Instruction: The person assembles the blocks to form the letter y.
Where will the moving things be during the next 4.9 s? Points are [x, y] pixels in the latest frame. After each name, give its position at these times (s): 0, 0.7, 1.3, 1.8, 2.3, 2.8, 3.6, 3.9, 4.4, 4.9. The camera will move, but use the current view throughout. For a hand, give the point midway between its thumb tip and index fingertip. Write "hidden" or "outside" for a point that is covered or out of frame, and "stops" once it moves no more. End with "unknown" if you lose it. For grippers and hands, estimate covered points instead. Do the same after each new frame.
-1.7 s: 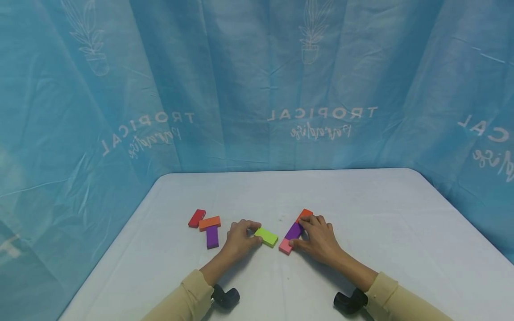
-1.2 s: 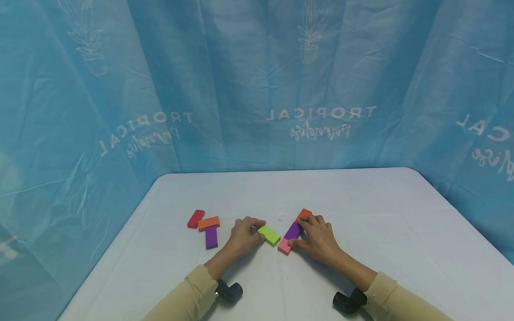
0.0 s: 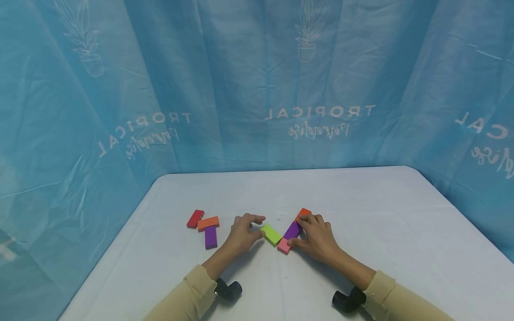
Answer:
red block: [195, 218] [195, 218] [195, 218] [195, 218] [195, 218] [195, 218] [194, 217] [194, 216] [209, 207] [228, 210]
left hand: [259, 225] [232, 223] [209, 226] [189, 219] [186, 221] [185, 220] [185, 220] [184, 217] [199, 209] [219, 210]

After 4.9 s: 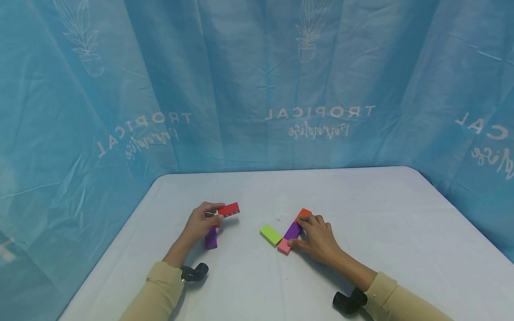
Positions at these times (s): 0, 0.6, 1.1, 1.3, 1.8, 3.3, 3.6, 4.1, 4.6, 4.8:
red block: [228, 210] [243, 215] [248, 221] [249, 222] [251, 224] stops
left hand: [219, 211] [234, 214] [238, 218] [238, 219] [241, 221] [242, 219] [244, 220] stops

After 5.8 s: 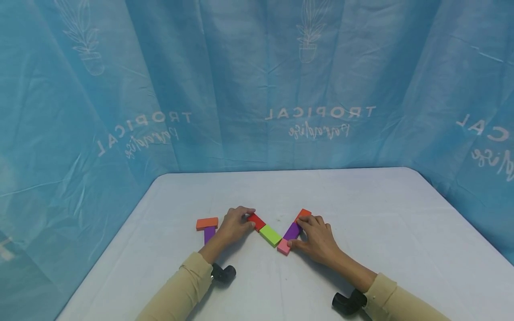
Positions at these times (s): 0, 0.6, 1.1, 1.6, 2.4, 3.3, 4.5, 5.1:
purple block: [210, 235] [210, 235] [210, 235] [210, 235] [210, 235] [210, 237] [234, 246] [256, 254]
left hand: [249, 217] [248, 216] [234, 216] [217, 225] [205, 235] [206, 236] [232, 243] [252, 252]

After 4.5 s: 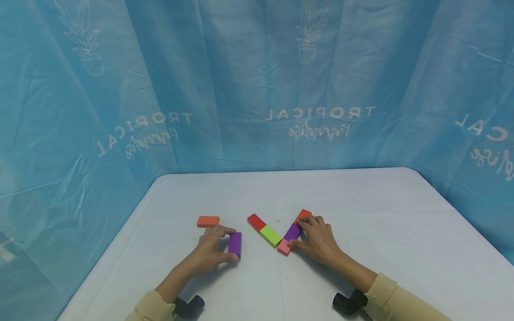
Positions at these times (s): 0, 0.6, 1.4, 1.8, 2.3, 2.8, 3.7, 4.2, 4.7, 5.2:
purple block: [234, 246] [256, 254] [273, 265] [276, 268] [276, 267] stops
left hand: [233, 244] [253, 252] [270, 264] [273, 267] [269, 264] [270, 269] [268, 266] [268, 264] [264, 257] [244, 231]

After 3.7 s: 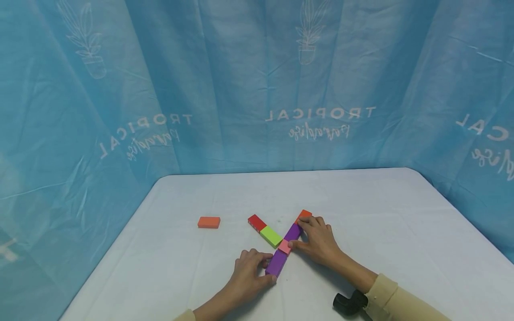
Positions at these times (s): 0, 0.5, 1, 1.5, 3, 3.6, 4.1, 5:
orange block: [209, 222] [209, 222] [209, 222] [209, 222] [209, 222] [209, 221] [211, 222] [231, 230]
left hand: [268, 266] [268, 264] [264, 257] [244, 231] [208, 220] [206, 222] [206, 221] [227, 229]

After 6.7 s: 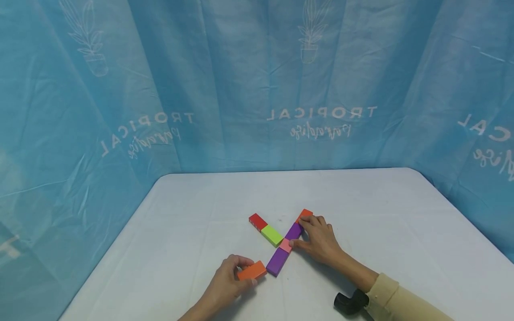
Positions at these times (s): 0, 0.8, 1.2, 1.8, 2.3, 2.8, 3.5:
orange block: [251, 272] [256, 281] [256, 282] [256, 284] [256, 284] [256, 284] [261, 286]
left hand: [250, 271] [254, 280] [255, 280] [251, 277] [248, 281] [248, 282] [256, 285]

